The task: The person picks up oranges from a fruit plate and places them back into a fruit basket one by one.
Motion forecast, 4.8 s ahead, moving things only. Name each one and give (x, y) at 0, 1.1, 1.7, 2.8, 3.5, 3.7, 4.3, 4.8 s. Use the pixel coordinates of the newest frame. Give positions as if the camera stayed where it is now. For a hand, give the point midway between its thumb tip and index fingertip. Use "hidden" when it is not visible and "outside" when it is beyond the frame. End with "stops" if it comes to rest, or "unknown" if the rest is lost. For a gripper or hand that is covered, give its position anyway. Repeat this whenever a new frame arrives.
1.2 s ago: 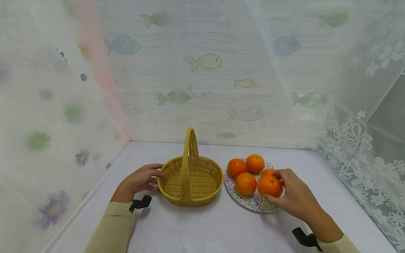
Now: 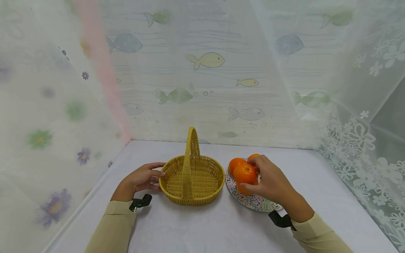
orange: (246, 175) (214, 174) (208, 180) (206, 183) stops
right hand: (242, 175) (211, 173) (205, 178) (204, 180) (232, 170) (242, 168) (259, 167) (262, 174)

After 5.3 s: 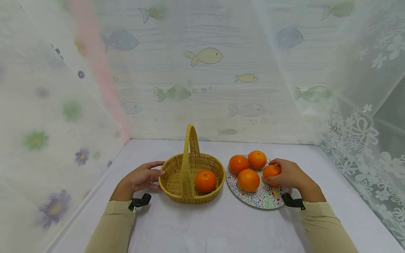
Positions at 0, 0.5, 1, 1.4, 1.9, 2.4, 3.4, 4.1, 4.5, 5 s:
orange: (206, 181) (206, 181) (206, 181) (206, 181) (206, 181) (206, 181) (206, 181) (203, 182) (200, 183) (194, 184)
orange: (273, 175) (273, 174) (272, 169) (265, 165) (254, 161) (237, 158) (222, 164) (217, 168) (214, 169) (211, 172)
right hand: (264, 173) (265, 171) (263, 168) (257, 164) (246, 160) (229, 157) (214, 164) (209, 168) (207, 170) (204, 173)

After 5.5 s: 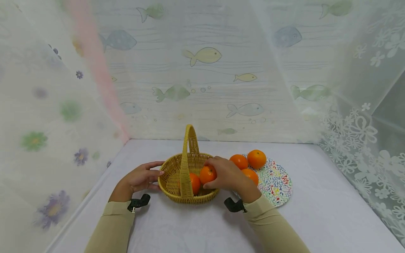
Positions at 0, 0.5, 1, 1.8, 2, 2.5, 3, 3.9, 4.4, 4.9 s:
right hand: (202, 176) (201, 178) (201, 179) (202, 176) (206, 172) (217, 161) (237, 154) (252, 152) (252, 155) (252, 156)

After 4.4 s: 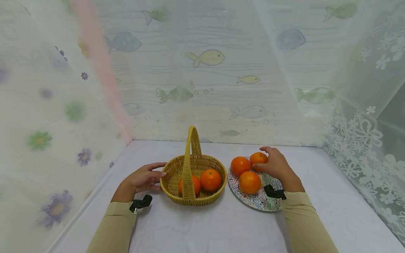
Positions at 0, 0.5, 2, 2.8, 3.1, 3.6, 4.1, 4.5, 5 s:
orange: (259, 162) (259, 161) (261, 158) (261, 154) (260, 153) (258, 152) (253, 151) (249, 152) (240, 155)
right hand: (254, 157) (255, 158) (259, 156) (259, 152) (258, 151) (255, 149) (250, 150) (246, 150) (238, 153)

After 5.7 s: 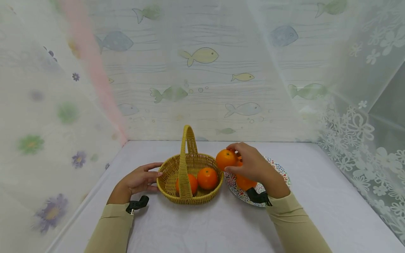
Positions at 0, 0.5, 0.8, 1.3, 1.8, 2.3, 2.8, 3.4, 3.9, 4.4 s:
orange: (187, 185) (187, 185) (187, 185) (185, 185) (181, 185) (174, 185) (171, 182) stops
orange: (208, 179) (208, 179) (208, 179) (206, 179) (202, 179) (196, 179) (192, 177) (192, 173) stops
orange: (226, 160) (223, 165) (219, 168) (218, 170) (215, 172) (212, 174) (210, 175) (208, 180) (206, 182) (202, 185)
right hand: (224, 159) (220, 165) (217, 168) (215, 169) (212, 172) (209, 172) (206, 175) (204, 179) (204, 181) (200, 183)

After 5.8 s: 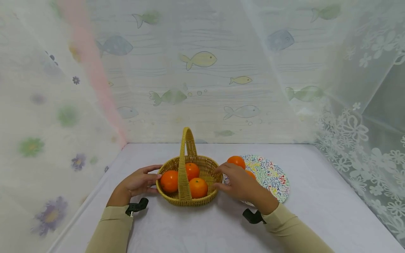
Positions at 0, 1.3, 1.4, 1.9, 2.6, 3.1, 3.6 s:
orange: (246, 181) (246, 181) (245, 182) (245, 181) (244, 181) (239, 173) (231, 170)
right hand: (213, 180) (243, 179) (243, 179) (243, 181) (241, 179) (236, 174) (228, 170)

